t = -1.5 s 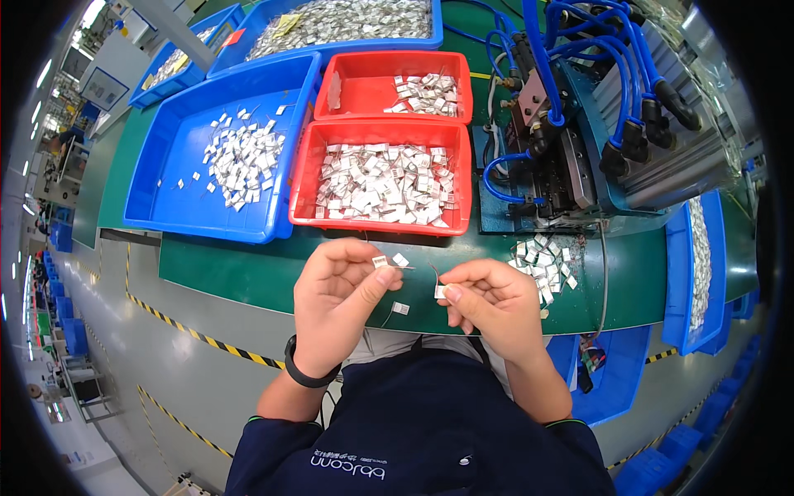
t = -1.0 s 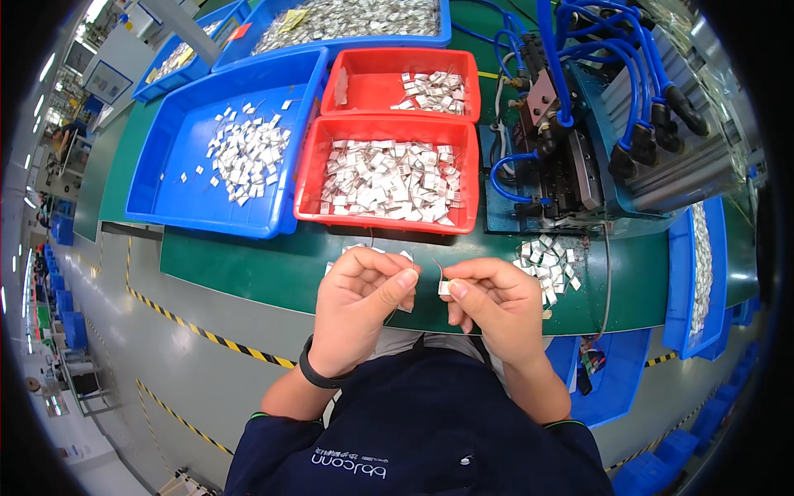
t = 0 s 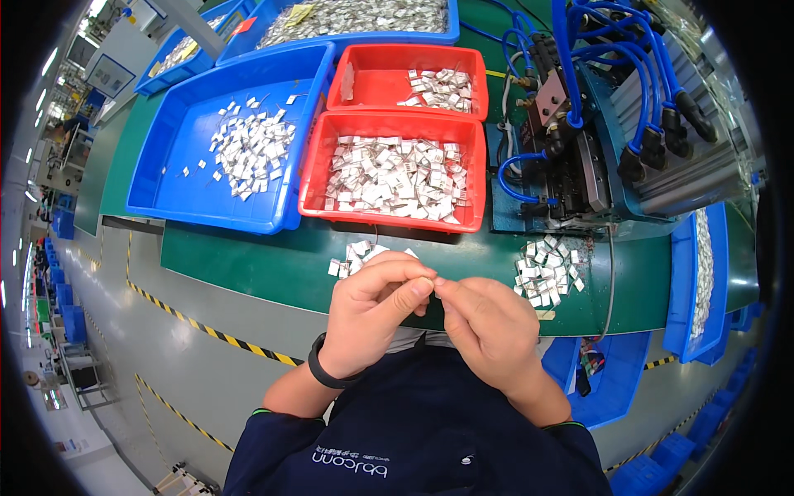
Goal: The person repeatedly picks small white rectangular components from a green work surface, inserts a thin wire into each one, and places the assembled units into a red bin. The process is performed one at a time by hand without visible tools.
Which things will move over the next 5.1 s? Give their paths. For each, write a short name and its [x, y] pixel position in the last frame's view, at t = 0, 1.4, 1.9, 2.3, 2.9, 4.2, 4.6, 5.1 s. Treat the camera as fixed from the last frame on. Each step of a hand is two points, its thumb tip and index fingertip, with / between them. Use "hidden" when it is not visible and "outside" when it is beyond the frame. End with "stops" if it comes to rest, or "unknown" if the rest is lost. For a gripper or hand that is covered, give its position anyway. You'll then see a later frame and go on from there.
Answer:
white component with wire: [407, 305] [407, 305] [430, 294] [436, 286] [445, 271] hidden [436, 279] [433, 282]
white component with wire: [411, 253] [411, 253] [411, 257] [411, 260] [411, 265] [403, 273] [428, 280] [426, 282]
left hand: [425, 288]/[430, 275] [230, 176]/[220, 165] [406, 274]/[413, 252] [406, 281]/[417, 252] [391, 260]/[401, 244] [389, 277]/[386, 266] [415, 285]/[422, 275] [417, 282]/[422, 274]
right hand: [451, 305]/[443, 281] [435, 287]/[440, 270] [439, 303]/[442, 292] [453, 270]/[457, 266] [452, 276]/[448, 266] [448, 280]/[453, 276] [447, 289]/[445, 276] [444, 283]/[440, 272]

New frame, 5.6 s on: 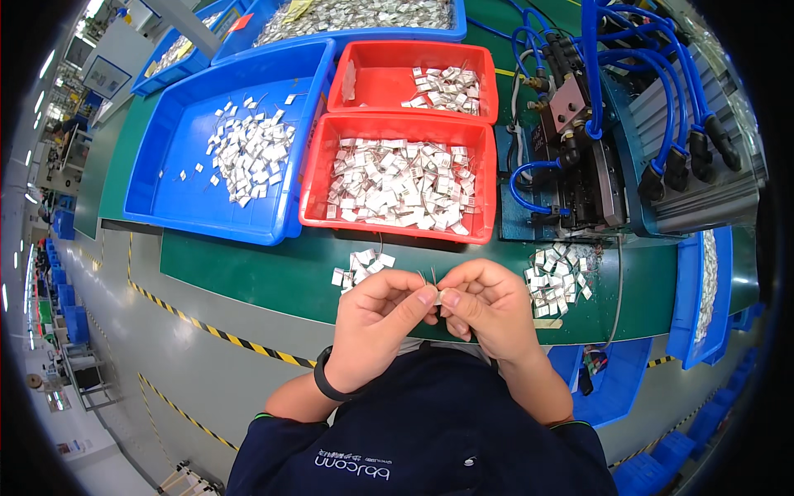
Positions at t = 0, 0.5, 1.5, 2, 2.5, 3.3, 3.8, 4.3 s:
white component with wire: hidden hidden hidden [418, 283] [432, 283] [437, 306] [437, 291] [437, 291]
white component with wire: hidden hidden hidden hidden hidden [389, 263] [417, 286] [425, 287]
left hand: [423, 297]/[428, 287] [393, 238]/[383, 221] [365, 307]/[349, 261] [380, 276]/[382, 250] [381, 275]/[383, 265] [382, 271]/[395, 252] [412, 291]/[407, 280] [421, 293]/[419, 282]
right hand: [453, 293]/[444, 286] [463, 300]/[471, 283] [410, 283]/[400, 258] [426, 287]/[436, 281] [437, 287]/[437, 277] [442, 308]/[445, 296] [448, 295]/[442, 283] [441, 297]/[436, 282]

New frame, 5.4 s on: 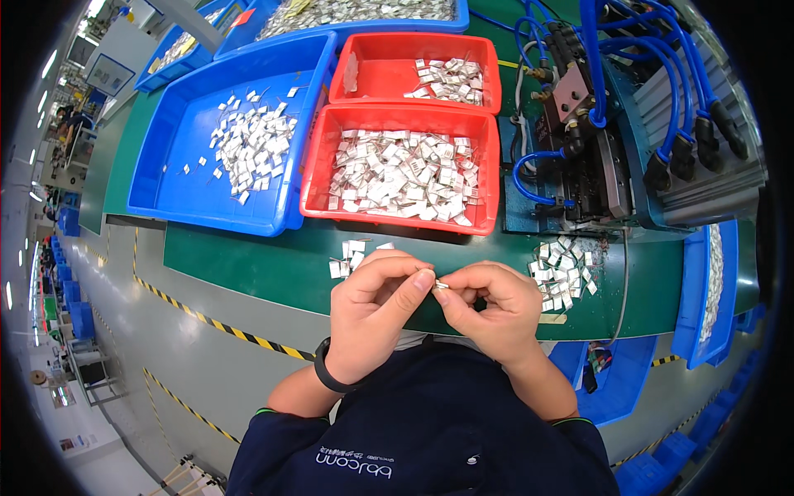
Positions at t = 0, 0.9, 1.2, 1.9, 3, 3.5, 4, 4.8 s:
white component with wire: [440, 285] [440, 292] [440, 310] [449, 301] hidden hidden hidden hidden
white component with wire: hidden hidden hidden hidden hidden [397, 270] [423, 282] [433, 289]
left hand: [423, 282]/[427, 271] [424, 287]/[431, 279] [421, 297]/[423, 291] [428, 305]/[434, 291] [368, 286]/[371, 262] [354, 268]/[354, 259] [379, 282]/[399, 275] [389, 282]/[393, 282]
right hand: [440, 292]/[450, 283] [451, 286]/[440, 286] [454, 298]/[442, 298] [461, 292]/[454, 295] [420, 281]/[416, 251] [411, 282]/[417, 247] [433, 286]/[432, 273] [466, 282]/[467, 257]

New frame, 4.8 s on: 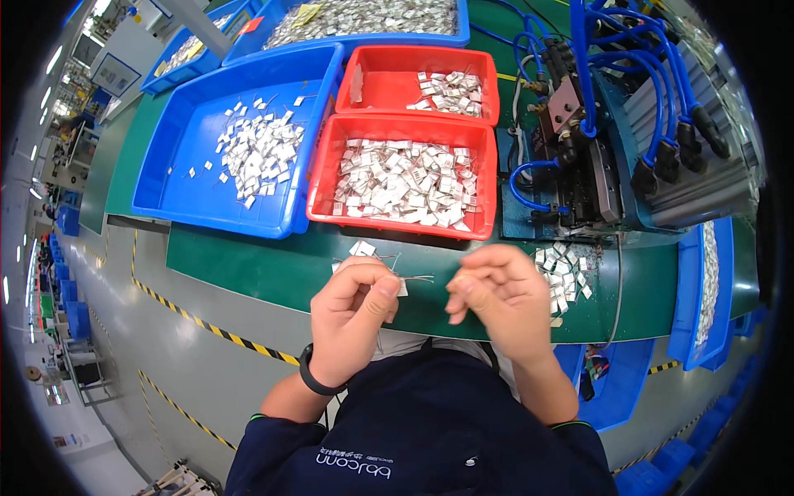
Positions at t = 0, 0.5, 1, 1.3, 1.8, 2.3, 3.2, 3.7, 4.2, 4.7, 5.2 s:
white component with wire: [433, 292] [440, 297] [439, 307] [445, 304] [439, 301] [440, 299] [453, 338] [512, 332] hidden hidden hidden
white component with wire: [401, 286] hidden hidden hidden [429, 303] [432, 302] hidden hidden [516, 288] [469, 303] [467, 304]
left hand: [391, 285]/[395, 285] [418, 292]/[421, 284] [425, 297]/[428, 292] [420, 300]/[428, 284] [426, 313]/[426, 296] [426, 310]/[428, 293] [427, 329]/[432, 327] [493, 316]/[488, 322] [532, 310]/[534, 278] [479, 326]/[484, 295] [477, 325]/[480, 296]
right hand: [465, 285]/[466, 261] [450, 288]/[446, 291] [446, 301]/[445, 297] [455, 300]/[453, 294] [455, 298]/[452, 291] [451, 293]/[446, 290] [445, 340]/[446, 333] [508, 339]/[510, 333] [588, 272]/[582, 282] [596, 246]/[589, 259] [594, 246]/[590, 257]

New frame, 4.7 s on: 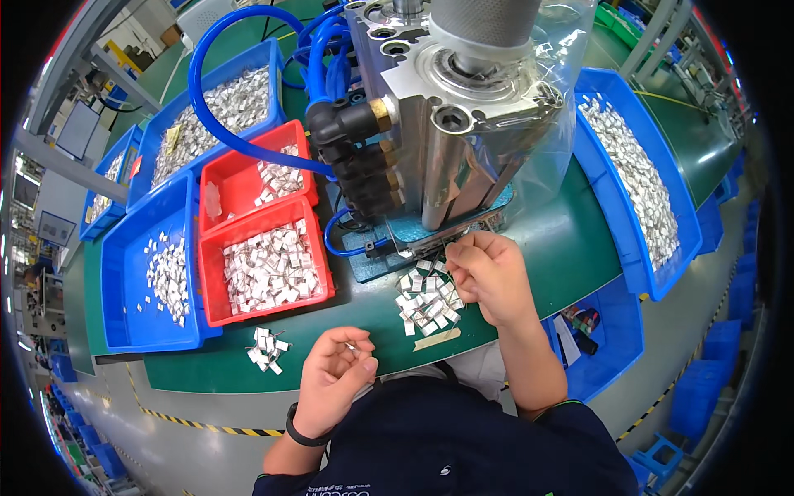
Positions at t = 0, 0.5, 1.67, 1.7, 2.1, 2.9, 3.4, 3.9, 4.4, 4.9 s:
white component with wire: [352, 348] [352, 349] [388, 296] [387, 295] hidden hidden hidden hidden hidden hidden
left hand: [371, 364]/[364, 336] [370, 363]/[363, 338] [400, 296]/[409, 280] [397, 296]/[408, 278] [385, 301]/[401, 284] [379, 311]/[387, 303] [381, 340]/[383, 331] [384, 340]/[384, 328] [400, 315]/[403, 297] [352, 327]/[358, 319]
right hand: [453, 249]/[453, 263] [454, 249]/[454, 260] [427, 299]/[427, 298] [429, 298]/[429, 296] [414, 303]/[408, 301] [456, 276]/[463, 284] [453, 250]/[461, 263] [455, 248]/[460, 258] [424, 314]/[427, 320] [358, 336]/[363, 342]

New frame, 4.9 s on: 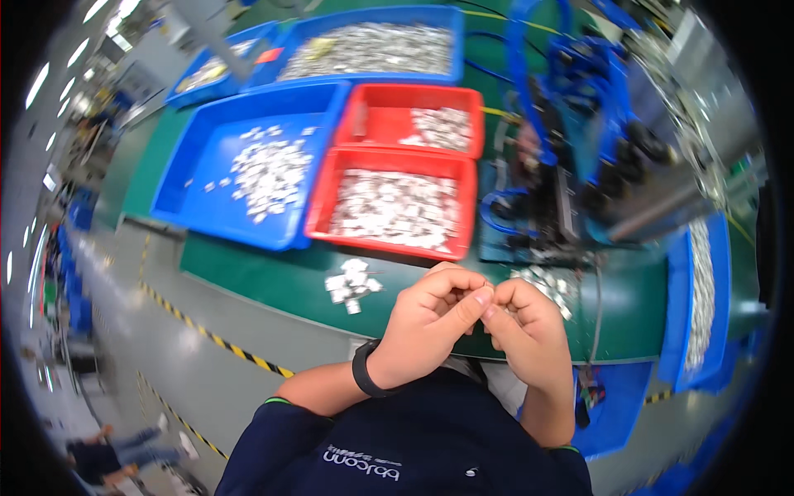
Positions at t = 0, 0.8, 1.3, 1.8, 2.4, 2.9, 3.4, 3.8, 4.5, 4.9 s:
white component with wire: hidden hidden hidden [380, 276] [392, 275] [425, 306] [438, 309] [433, 310] hidden hidden
white component with wire: hidden hidden hidden hidden hidden [401, 294] hidden hidden hidden [439, 307]
left hand: [482, 296]/[487, 291] [370, 293]/[358, 255] [363, 279]/[367, 262] [364, 285]/[369, 269] [321, 280]/[333, 262] [393, 297]/[398, 289] [427, 300]/[432, 294] [423, 299]/[433, 295] [434, 302]/[441, 302] [447, 316]/[461, 289]
right hand: [483, 306]/[481, 313] [393, 296]/[400, 273] [384, 295]/[390, 278] [395, 288]/[398, 277] [401, 286]/[412, 278] [437, 304]/[433, 308] [442, 316]/[438, 314] [443, 309]/[443, 312] [446, 324]/[452, 329] [563, 299]/[563, 305]

